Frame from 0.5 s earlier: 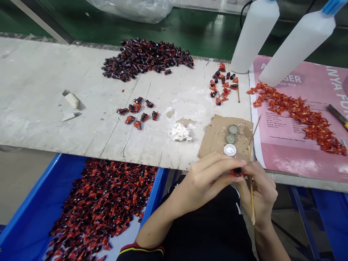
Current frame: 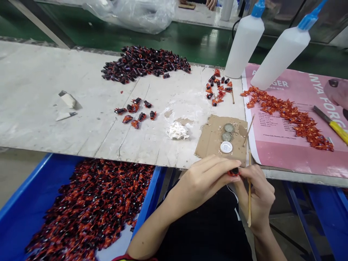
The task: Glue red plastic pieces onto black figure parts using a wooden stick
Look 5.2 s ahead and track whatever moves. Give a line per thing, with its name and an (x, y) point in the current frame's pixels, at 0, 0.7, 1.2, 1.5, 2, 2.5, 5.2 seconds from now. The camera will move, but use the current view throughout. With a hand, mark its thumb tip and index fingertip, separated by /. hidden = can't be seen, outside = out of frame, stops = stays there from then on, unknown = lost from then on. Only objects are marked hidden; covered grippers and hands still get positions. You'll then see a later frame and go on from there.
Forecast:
long wooden stick: (250, 190) (249, 192) (249, 189) (247, 187) (248, 187) (253, 184) hidden
assembled red and black figure: (234, 172) (233, 173) (232, 170) (229, 169) (229, 172) (226, 172) hidden
left hand: (236, 178)/(241, 167) (238, 181)/(248, 168) (240, 180)/(245, 165) (239, 177)/(241, 166) (241, 178)/(237, 171) (245, 182)/(242, 173) unknown
right hand: (230, 173)/(230, 179) (233, 174)/(230, 179) (234, 172)/(230, 176) (231, 170)/(229, 175) (231, 170)/(230, 177) (232, 172)/(232, 170) unknown

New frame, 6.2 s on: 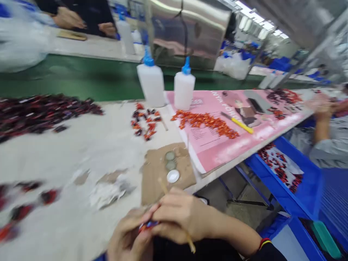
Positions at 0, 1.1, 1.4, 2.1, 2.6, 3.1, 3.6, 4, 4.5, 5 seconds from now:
long wooden stick: (177, 216) (192, 213) (187, 208) (198, 179) (198, 164) (195, 164) stops
assembled red and black figure: (147, 225) (184, 211) (180, 207) (48, 229) stops
black figure part: (60, 128) (60, 128) (60, 128) (60, 128) (116, 156) (149, 198) (155, 196) (164, 191) (151, 193) (155, 195)
left hand: (161, 219)/(156, 214) (189, 221)/(187, 210) (184, 214)/(180, 206) (48, 146)/(56, 137) (114, 157)/(116, 154) (162, 196)/(154, 195) (166, 197)/(162, 181) (175, 193)/(170, 178) (154, 195)/(158, 177) (165, 196)/(164, 182)
right hand: (147, 238)/(148, 226) (183, 217)/(170, 223) (177, 212)/(164, 214) (191, 173)/(176, 172) (186, 163)/(178, 164) (185, 166)/(180, 165) (184, 165)/(180, 164) (194, 155)/(190, 158) (184, 165)/(180, 165) (189, 163)/(186, 162)

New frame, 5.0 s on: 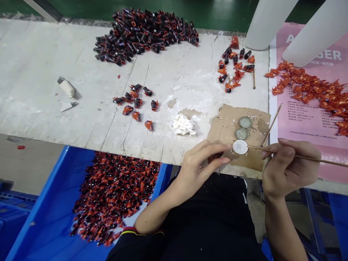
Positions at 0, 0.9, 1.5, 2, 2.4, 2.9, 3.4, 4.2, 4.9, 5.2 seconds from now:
long wooden stick: (296, 156) (275, 151) (269, 151) (268, 150) (272, 155) (271, 155) (268, 154) outside (329, 127) (318, 137)
black figure part: (220, 154) (230, 156) (228, 155) stops
left hand: (227, 160)/(234, 147) (236, 164)/(238, 149) (234, 163)/(236, 147) stops
right hand: (285, 147)/(278, 142) (268, 145)/(262, 144) (264, 147)/(259, 145) (264, 144)/(258, 144) (264, 148)/(256, 148) (265, 149)/(257, 149) (264, 147)/(256, 147) outside (314, 115)/(314, 112) (314, 117)/(312, 115)

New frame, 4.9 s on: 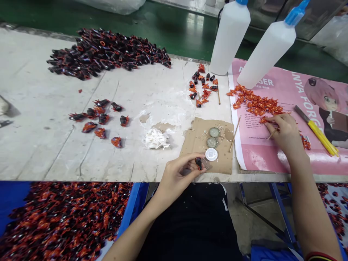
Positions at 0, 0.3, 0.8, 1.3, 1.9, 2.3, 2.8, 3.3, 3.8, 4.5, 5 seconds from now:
long wooden stick: (275, 132) (268, 140) (264, 146) (247, 200) (229, 196) (226, 197) (226, 198) (224, 197) (223, 195) (224, 199) (221, 198)
black figure part: (199, 162) (200, 162) (200, 161) (205, 163) (210, 176) (212, 176) (215, 176) (211, 176) (208, 180) (207, 182) (202, 173)
red plastic piece: (264, 120) (264, 122) (254, 132) (224, 169) (215, 174) (214, 179) (215, 179) (211, 180) (207, 183) (207, 186) (204, 177)
left hand: (204, 169)/(206, 159) (204, 170)/(206, 159) (204, 170)/(206, 159) (208, 169)/(211, 160) (206, 177)/(222, 168) (215, 184)/(226, 174) (216, 185)/(220, 173) (213, 183)/(217, 174) (214, 188)/(218, 178) (217, 196)/(221, 182) (206, 185)/(212, 177)
right hand: (264, 123)/(264, 121) (263, 125)/(262, 123) (255, 134)/(253, 132) (223, 173)/(220, 174) (211, 177)/(212, 183) (210, 179)/(211, 185) (211, 178)/(212, 187) (209, 178)/(210, 186) (207, 180)/(206, 180) (206, 186)/(203, 188) (205, 185)/(201, 183)

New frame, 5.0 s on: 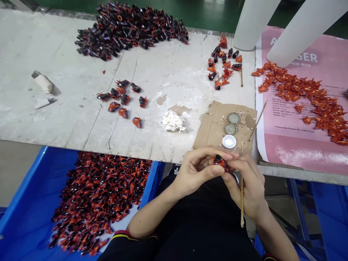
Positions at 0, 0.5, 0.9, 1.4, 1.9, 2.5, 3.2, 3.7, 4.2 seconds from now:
long wooden stick: (242, 186) (236, 185) (236, 185) (235, 182) (234, 173) (252, 165) (272, 145) (273, 140) (267, 138)
black figure part: (218, 159) (223, 165) (225, 168) (225, 169) (144, 116) (115, 108) stops
red plastic piece: (220, 163) (221, 169) (223, 172) (223, 172) (140, 118) (113, 109) stops
black figure part: hidden hidden hidden hidden hidden (99, 48) (169, 120) (206, 147) (209, 147)
left hand: (228, 170)/(235, 162) (232, 175)/(236, 164) (232, 176)/(236, 165) (231, 175)/(236, 165) (150, 118)/(145, 105) (107, 58)/(106, 54) (171, 122)/(176, 115) (213, 158)/(213, 141) (215, 157)/(216, 140)
right hand: (223, 170)/(219, 168) (220, 169)/(211, 165) (221, 170)/(210, 166) (220, 168)/(209, 161) (223, 159)/(217, 143) (239, 146)/(228, 138) (249, 139)/(258, 124) (242, 136)/(243, 127) (240, 135)/(237, 126)

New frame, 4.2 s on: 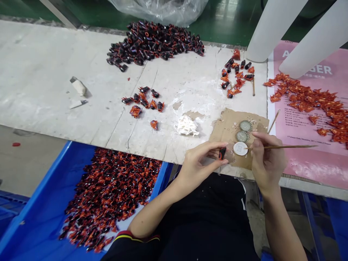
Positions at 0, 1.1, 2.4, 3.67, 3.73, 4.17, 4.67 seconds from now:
long wooden stick: (282, 146) (301, 143) (278, 157) (265, 155) (265, 155) (263, 152) (269, 166)
right hand: (253, 142)/(251, 134) (292, 135)/(291, 133) (259, 151)/(257, 147) (253, 150)/(250, 150) (252, 150)/(249, 150) (258, 148)/(255, 146) unknown

